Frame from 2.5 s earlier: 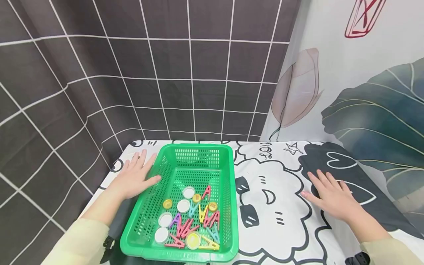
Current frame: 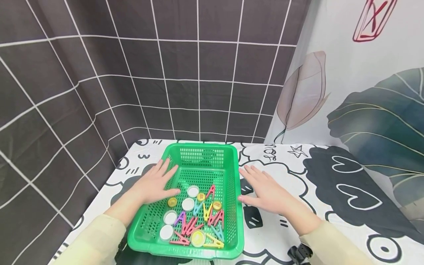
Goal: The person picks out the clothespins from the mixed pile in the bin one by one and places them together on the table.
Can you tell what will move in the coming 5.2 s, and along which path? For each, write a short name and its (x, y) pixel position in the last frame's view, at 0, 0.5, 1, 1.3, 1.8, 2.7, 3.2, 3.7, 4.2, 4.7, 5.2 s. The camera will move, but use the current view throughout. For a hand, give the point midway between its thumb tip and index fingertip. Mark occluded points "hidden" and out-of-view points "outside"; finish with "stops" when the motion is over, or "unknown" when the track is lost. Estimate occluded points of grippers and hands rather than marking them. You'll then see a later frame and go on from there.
right hand: (242, 183) (223, 181) (216, 180) (211, 180) (207, 182) (205, 190) (207, 200) (209, 199) (210, 203) (204, 200) (203, 202)

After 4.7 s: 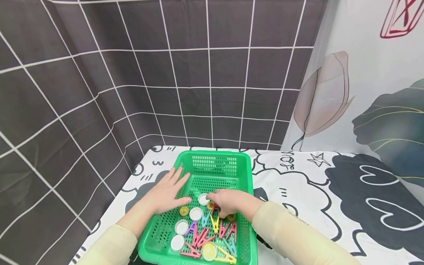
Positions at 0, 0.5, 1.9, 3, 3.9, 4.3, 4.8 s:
red clothespin: (215, 207) (214, 207) (237, 176) (278, 181) (274, 186) stops
right hand: (215, 209) (213, 211) (240, 176) (281, 182) (278, 187) (277, 188) (275, 182)

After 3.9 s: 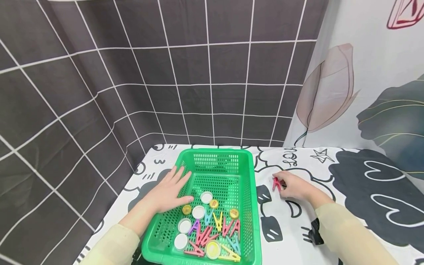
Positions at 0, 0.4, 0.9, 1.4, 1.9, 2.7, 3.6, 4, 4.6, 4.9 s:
right hand: (281, 184) (280, 186) (278, 179) (263, 163) (247, 160) (209, 155) (204, 191) (208, 201) (209, 210) (210, 211)

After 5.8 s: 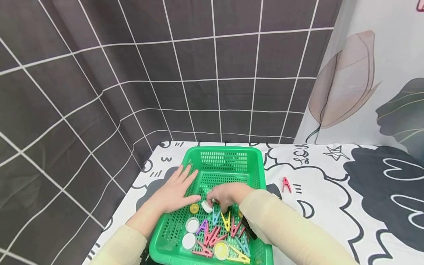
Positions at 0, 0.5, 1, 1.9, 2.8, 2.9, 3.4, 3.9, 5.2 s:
light blue clothespin: (216, 216) (210, 215) (214, 203) (228, 182) (264, 172) (270, 173) (292, 170) (306, 176) (309, 188)
right hand: (221, 212) (214, 211) (220, 201) (234, 183) (273, 175) (277, 175) (300, 174) (312, 179) (311, 194)

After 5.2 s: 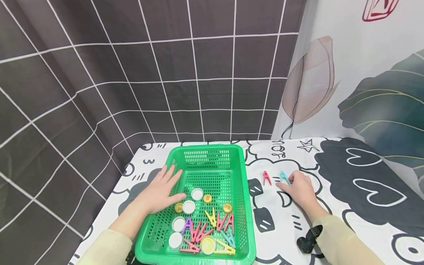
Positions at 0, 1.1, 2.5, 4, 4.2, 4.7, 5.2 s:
right hand: (288, 184) (280, 168) (213, 162) (189, 222) (188, 225) (183, 226) (184, 232)

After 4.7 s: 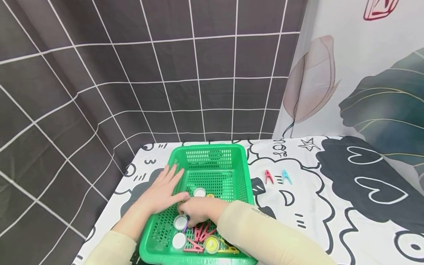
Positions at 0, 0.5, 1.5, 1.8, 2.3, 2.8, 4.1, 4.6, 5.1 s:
purple clothespin: (187, 225) (188, 227) (193, 218) (196, 216) (197, 206) (230, 188) (300, 176) (304, 178) (305, 177)
right hand: (187, 225) (187, 232) (196, 223) (198, 222) (200, 209) (232, 190) (303, 179) (307, 182) (306, 181)

